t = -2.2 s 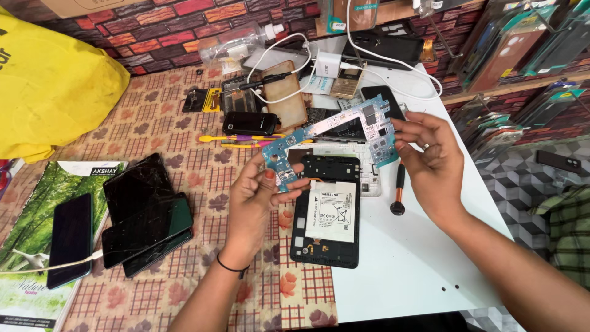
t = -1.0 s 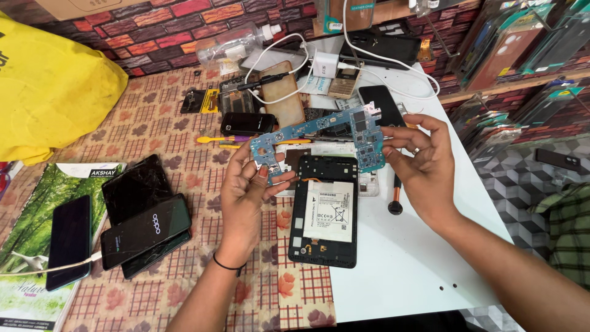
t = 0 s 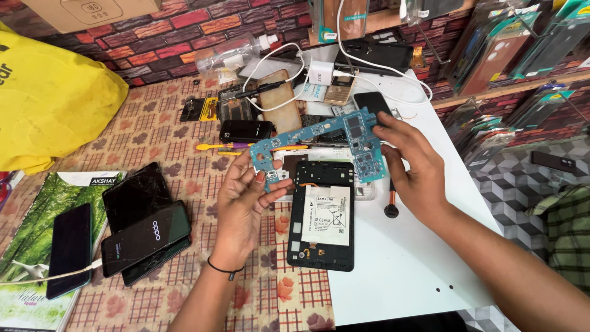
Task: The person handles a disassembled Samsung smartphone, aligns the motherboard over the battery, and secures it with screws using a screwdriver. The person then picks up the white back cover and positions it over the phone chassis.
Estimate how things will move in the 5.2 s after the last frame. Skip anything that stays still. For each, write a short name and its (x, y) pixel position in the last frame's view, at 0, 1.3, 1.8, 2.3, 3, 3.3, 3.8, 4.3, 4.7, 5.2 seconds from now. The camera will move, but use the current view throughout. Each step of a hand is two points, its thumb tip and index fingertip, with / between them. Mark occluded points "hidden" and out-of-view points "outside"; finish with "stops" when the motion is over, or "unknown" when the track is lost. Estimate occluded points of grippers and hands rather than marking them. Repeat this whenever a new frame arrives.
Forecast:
blue C-shaped motherboard: (312, 132) (327, 185) (325, 187) (321, 188) (304, 178) (273, 186) (275, 182) (288, 186) (288, 186) (285, 182)
left hand: (262, 173)/(258, 149) (268, 176)/(277, 173) (264, 175)/(276, 174) (259, 173)/(269, 175) (301, 198)/(306, 182) (313, 201)/(321, 184) (310, 203)/(322, 194) (321, 213)/(333, 205) (320, 213)/(333, 205) (315, 210)/(327, 201)
right hand: (388, 150)/(378, 129) (381, 151)/(370, 150) (391, 148)/(375, 145) (386, 153)/(369, 154) (364, 167)/(354, 165) (339, 193)/(328, 182) (336, 199)/(357, 149) (331, 214)/(336, 176) (337, 203)/(343, 179) (353, 183)/(346, 176)

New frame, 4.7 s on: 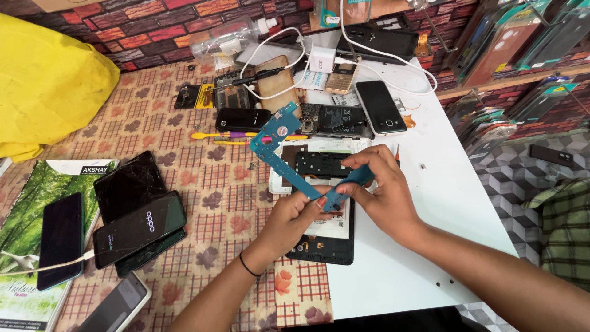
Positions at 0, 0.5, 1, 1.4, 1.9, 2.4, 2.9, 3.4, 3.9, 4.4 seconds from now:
blue C-shaped motherboard: (288, 172) (285, 168) (277, 165) (275, 163) (274, 150) (271, 151) (274, 150) (279, 152) (305, 156) (294, 227)
left hand: (321, 201)/(334, 193) (316, 197)/(327, 188) (312, 192)/(323, 183) (310, 191)/(322, 181) (307, 191)/(316, 174) (303, 191)/(313, 173) (299, 195)/(310, 171) (300, 202)/(312, 177) (221, 167)/(215, 161) (297, 182)/(308, 167)
right hand: (339, 190)/(346, 166) (355, 170)/(349, 162) (348, 171)/(344, 153) (349, 172)/(346, 142) (365, 159)/(350, 141) (375, 173)/(347, 166) (353, 199)/(327, 191) (352, 199)/(341, 190) (384, 157)/(381, 142) (351, 181)/(337, 170)

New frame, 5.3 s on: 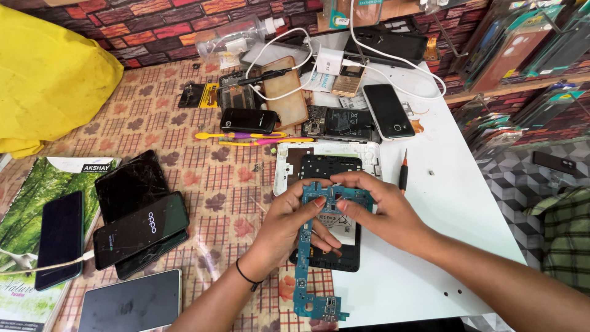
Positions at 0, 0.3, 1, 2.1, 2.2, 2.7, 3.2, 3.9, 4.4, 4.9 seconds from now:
left hand: (320, 199)/(330, 186) (324, 201)/(333, 187) (317, 195)/(324, 178) (311, 194)/(323, 176) (310, 192)/(322, 174) (308, 190)/(321, 173) (307, 189)/(319, 172) (310, 189)/(320, 177) (310, 189)/(320, 190) (311, 191)/(322, 190)
right hand: (340, 206)/(334, 179) (336, 211)/(333, 180) (348, 197)/(343, 172) (344, 218)/(329, 209) (347, 219)/(333, 211) (372, 173)/(372, 173) (367, 173)/(351, 168) (357, 179)/(344, 174) (362, 173)/(343, 172) (359, 180)/(342, 174)

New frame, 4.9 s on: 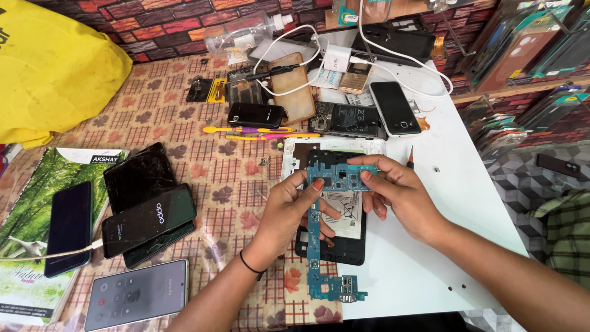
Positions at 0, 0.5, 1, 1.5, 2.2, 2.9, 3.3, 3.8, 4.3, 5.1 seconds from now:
blue C-shaped motherboard: (313, 231) (323, 212) (325, 212) (327, 213) (324, 237) (326, 237) (325, 241) (323, 242) (326, 224) (328, 211)
left hand: (318, 182)/(329, 181) (321, 189)/(333, 182) (328, 195)/(337, 183) (328, 194)/(338, 184) (304, 171)/(316, 186) (304, 176)/(316, 187) (297, 166)/(311, 185) (313, 179)/(326, 180) (316, 180)/(328, 183) (335, 202)/(338, 187)
right hand: (366, 173)/(349, 167) (381, 157)/(366, 152) (382, 157)/(367, 151) (382, 157)/(367, 151) (368, 170)/(351, 168) (371, 169)/(353, 169) (367, 173)/(351, 171) (364, 178)/(348, 175) (377, 162)/(360, 159) (383, 154)/(369, 151)

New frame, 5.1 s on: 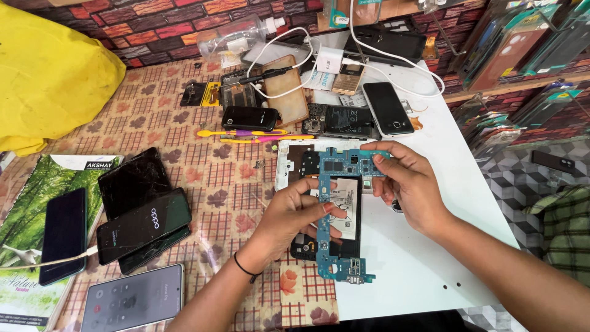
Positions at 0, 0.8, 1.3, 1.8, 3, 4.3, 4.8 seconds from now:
blue C-shaped motherboard: (324, 214) (295, 184) (311, 151) (303, 154) (301, 151) (312, 152) (310, 151)
left hand: (330, 204)/(333, 189) (288, 169)/(293, 160) (316, 188)/(325, 179) (315, 193)/(316, 193) (314, 190)/(315, 187) (320, 196)/(321, 191) (318, 194)/(320, 185)
right hand: (377, 156)/(363, 153) (338, 218)/(326, 217) (350, 195)/(337, 190) (354, 186)/(334, 190) (343, 217)/(330, 191) (347, 205)/(333, 194) (349, 193)/(332, 194)

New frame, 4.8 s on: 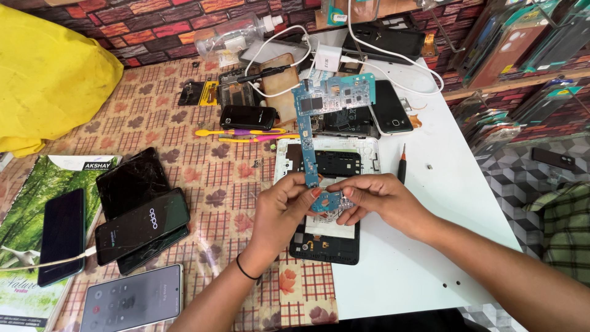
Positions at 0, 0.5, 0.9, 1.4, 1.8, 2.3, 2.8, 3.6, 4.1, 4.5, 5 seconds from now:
blue C-shaped motherboard: (308, 149) (299, 152) (339, 129) (341, 133) (341, 132) (342, 129) (305, 166) (285, 193) (285, 194) (281, 194) (266, 183)
black Samsung chassis with white battery: (326, 207) (326, 207) (326, 207) (327, 203) (335, 203) (335, 206) (324, 191) (319, 186) (316, 183) (312, 184) (297, 172)
left hand: (316, 192)/(318, 183) (309, 186)/(313, 179) (295, 175)/(296, 169) (304, 188)/(293, 171) (309, 187)/(297, 169) (323, 194)/(311, 169) (287, 171)/(303, 158) (273, 174)/(302, 168) (279, 174)/(289, 156) (281, 174)/(271, 149) (261, 166)/(244, 141)
right hand: (348, 191)/(330, 192) (339, 227)/(332, 175) (354, 181)/(352, 147) (336, 196)/(341, 156) (335, 200)/(343, 156) (338, 191)/(346, 149) (332, 237)/(322, 197) (318, 256)/(301, 222) (318, 252)/(301, 221) (315, 255)/(298, 225) (341, 186)/(335, 158)

